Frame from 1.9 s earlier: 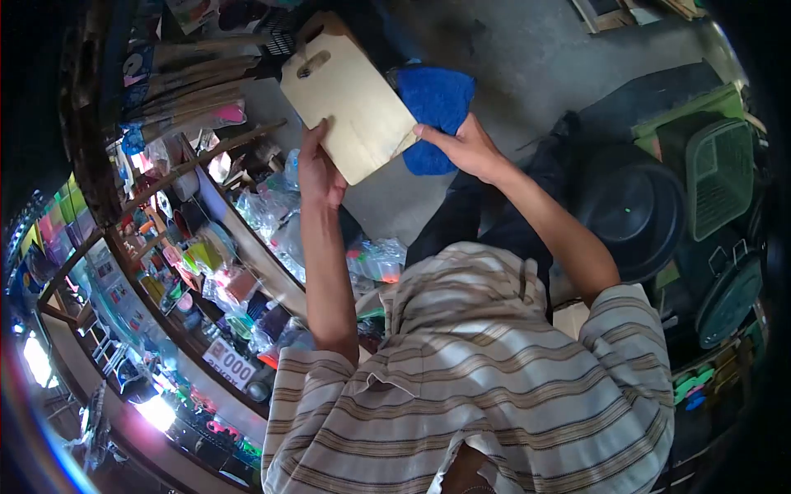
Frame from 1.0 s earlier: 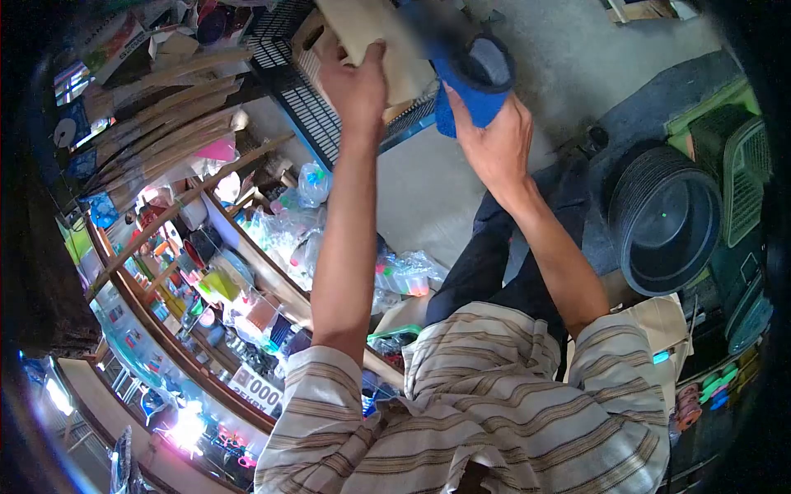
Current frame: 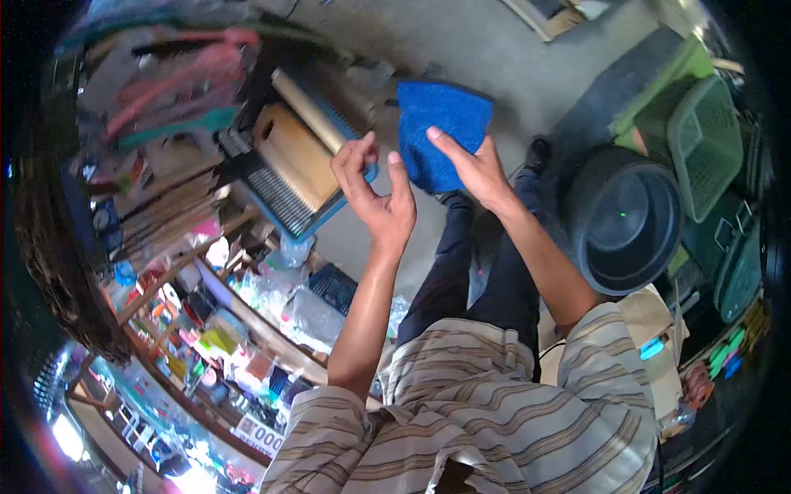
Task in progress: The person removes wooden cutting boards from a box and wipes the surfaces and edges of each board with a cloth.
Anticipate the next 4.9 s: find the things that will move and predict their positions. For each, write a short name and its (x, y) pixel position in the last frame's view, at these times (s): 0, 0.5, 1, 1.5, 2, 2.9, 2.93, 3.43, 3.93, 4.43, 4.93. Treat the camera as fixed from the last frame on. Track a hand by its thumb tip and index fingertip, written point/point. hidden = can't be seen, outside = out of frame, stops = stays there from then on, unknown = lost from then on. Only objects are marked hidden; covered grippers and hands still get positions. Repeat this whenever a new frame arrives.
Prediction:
blue cleaning cloth mitt: (441, 131) (642, 55) outside outside (696, 79) (631, 255) (635, 259) hidden (739, 202) hidden hidden
wooden cutting board with a dark knot: hidden hidden hidden hidden (621, 70) (654, 124) (672, 132) (753, 194) hidden hidden hidden
left hand: (393, 155)/(366, 136) (585, 38)/(577, 21) outside outside (594, 130)/(565, 85) (514, 158)/(562, 152) (527, 155)/(580, 155) (665, 148)/(677, 145) outside outside (726, 111)/(704, 56)
right hand: (434, 133)/(430, 128) (639, 51)/(630, 45) unknown

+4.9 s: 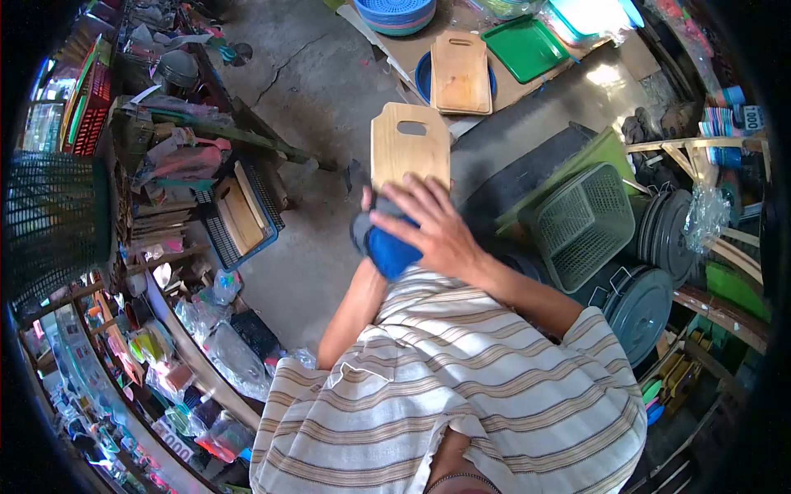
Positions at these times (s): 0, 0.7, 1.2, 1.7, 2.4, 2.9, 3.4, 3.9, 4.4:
blue cleaning cloth mitt: (387, 237) (345, 240) (324, 305) (292, 296) (316, 191) (290, 165) (263, 212) (239, 187) (261, 238)
wooden cutting board with a dark knot: (410, 167) (366, 231) (311, 224) (303, 234) (313, 246) (304, 238) (296, 248) (298, 248) (306, 279)
left hand: (385, 205)/(409, 175) (358, 236)/(367, 210) (282, 222)/(327, 206) (266, 232)/(315, 211) (283, 243)/(307, 230) (289, 250)/(288, 228) (291, 261)/(283, 242) (251, 244)/(287, 202) (263, 239)/(320, 213)
right hand: (403, 247)/(377, 213) (357, 266)/(329, 235) (344, 313)/(315, 287) (302, 310)/(278, 297) (320, 208)/(308, 164) (298, 193)/(279, 154) (277, 221)/(260, 194) (263, 197)/(228, 167) (282, 251)/(241, 222)

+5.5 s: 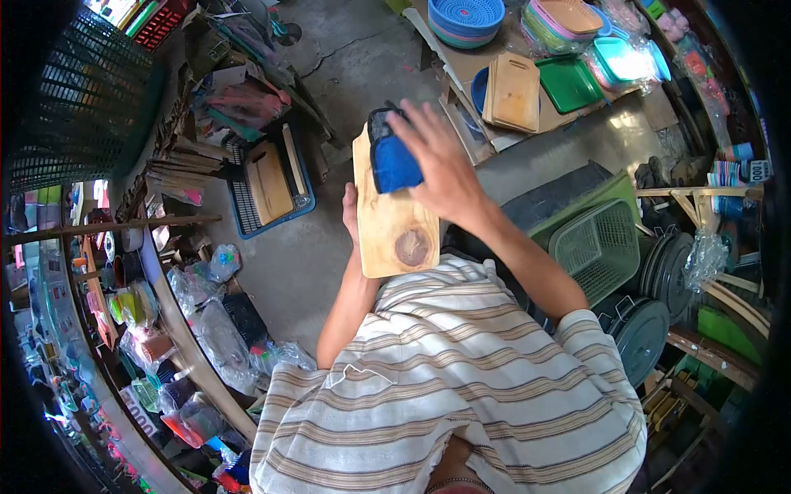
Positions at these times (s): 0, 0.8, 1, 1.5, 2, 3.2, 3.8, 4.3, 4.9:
blue cleaning cloth mitt: (395, 152) (422, 244) (380, 235) (307, 207) (314, 184) (407, 177) (532, 130) (545, 108) (551, 143)
wooden cutting board with a dark knot: (395, 207) (344, 215) (320, 216) (259, 195) (275, 170) (270, 178) stops
large wooden cutting board: (515, 91) (515, 91) (515, 91) (515, 91) (515, 91) (515, 91) (515, 91) (512, 90) (482, 124)
left hand: (340, 183)/(381, 151) (301, 214)/(330, 193) (282, 208)/(306, 195) (262, 200)/(257, 191) (279, 171)/(270, 160) (383, 167)/(387, 160) (495, 105)/(492, 105) (508, 88)/(500, 88) (475, 118)/(468, 116)
right hand: (403, 180)/(395, 116) (416, 246)/(419, 233) (367, 230)/(376, 231) (301, 208)/(308, 200) (312, 180)/(316, 183) (403, 176)/(401, 171) (533, 142)/(535, 127) (545, 102)/(543, 107) (552, 135)/(550, 138)

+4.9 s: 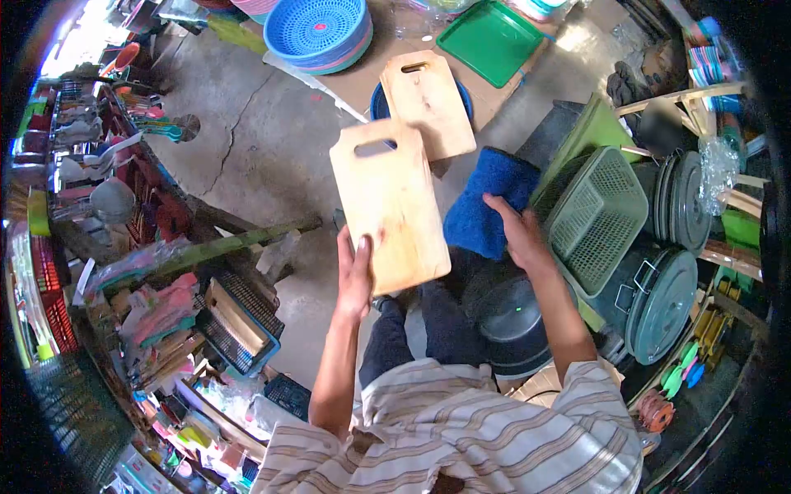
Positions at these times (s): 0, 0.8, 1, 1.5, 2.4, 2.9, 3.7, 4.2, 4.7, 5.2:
blue cleaning cloth mitt: (489, 203) (353, 447) (346, 400) (314, 455) (291, 449) (322, 431) (310, 421) (267, 463) (299, 395) (262, 462)
large wooden cutting board: (389, 205) (335, 339) (362, 362) (352, 352) (311, 350) (279, 364) (287, 361) (305, 373) (305, 384) (329, 380)
left hand: (365, 237)/(361, 221) (296, 411)/(309, 380) (310, 422)/(324, 392) (316, 426)/(317, 401) (262, 425)/(284, 391) (279, 443)/(250, 407) (284, 443)/(257, 416) (294, 449)/(273, 429) (274, 446)/(259, 416) (304, 416)/(291, 405)
right hand: (487, 195)/(488, 189) (367, 446)/(347, 435) (371, 404)/(354, 396) (328, 451)/(303, 447) (315, 452)/(286, 447) (327, 441)/(317, 420) (301, 431)/(301, 413) (287, 458)/(250, 465) (293, 410)/(299, 384) (269, 469)/(250, 454)

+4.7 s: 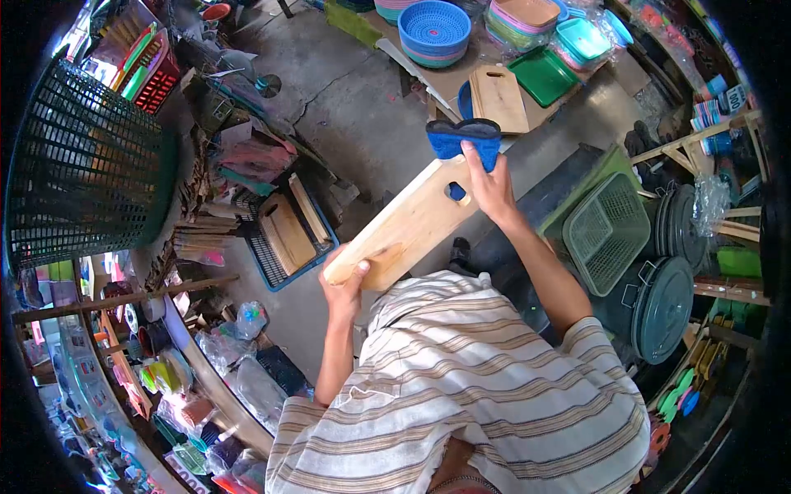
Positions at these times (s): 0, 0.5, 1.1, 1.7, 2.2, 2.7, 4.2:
blue cleaning cloth mitt: (465, 142) (392, 212) (450, 160) (448, 259) (456, 279) (415, 165) (448, 237)
large wooden cutting board: (405, 222) (416, 243) (400, 234) (379, 223) (384, 209) (433, 246) (374, 234)
left hand: (362, 264)/(348, 241) (405, 240)/(395, 226) (366, 233)/(369, 225) (321, 211)/(346, 188) (341, 196)/(373, 176) (379, 200)/(415, 173) (324, 233)/(361, 198)
right hand: (460, 147)/(458, 146) (385, 238)/(390, 193) (452, 184)/(461, 138) (458, 282)/(434, 242) (459, 283)/(449, 274) (419, 195)/(419, 143) (443, 240)/(441, 216)

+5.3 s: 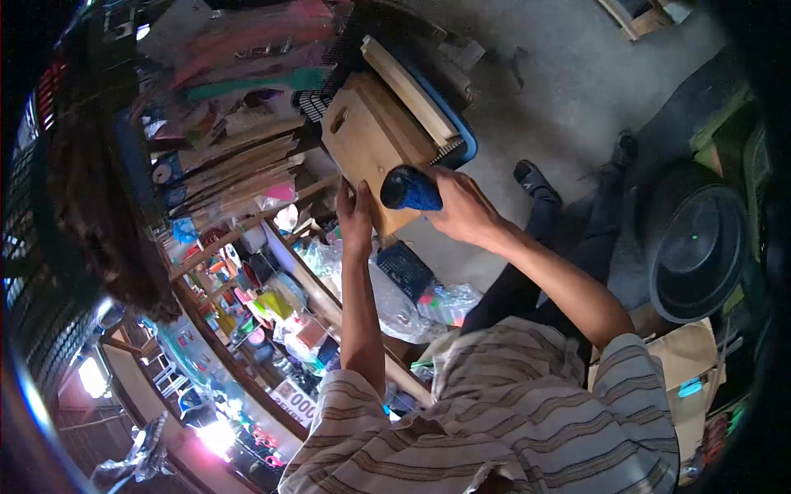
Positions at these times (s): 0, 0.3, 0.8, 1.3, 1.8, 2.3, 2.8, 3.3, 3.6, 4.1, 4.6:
blue cleaning cloth mitt: (412, 189) (386, 159) (384, 164) (437, 248) (637, 224) hidden hidden hidden hidden hidden hidden
large wooden cutting board: (368, 154) (369, 125) (376, 118) (378, 119) (378, 127) stops
left hand: (362, 186)/(350, 172) (369, 159)/(348, 148) (400, 167)/(395, 143) (425, 151)/(369, 140) (428, 156)/(394, 147) (686, 135)/(697, 115) unknown
right hand: (428, 207)/(417, 167) (417, 171)/(407, 140) (413, 159)/(413, 146) (470, 239)/(456, 222) (625, 226)/(623, 198) unknown

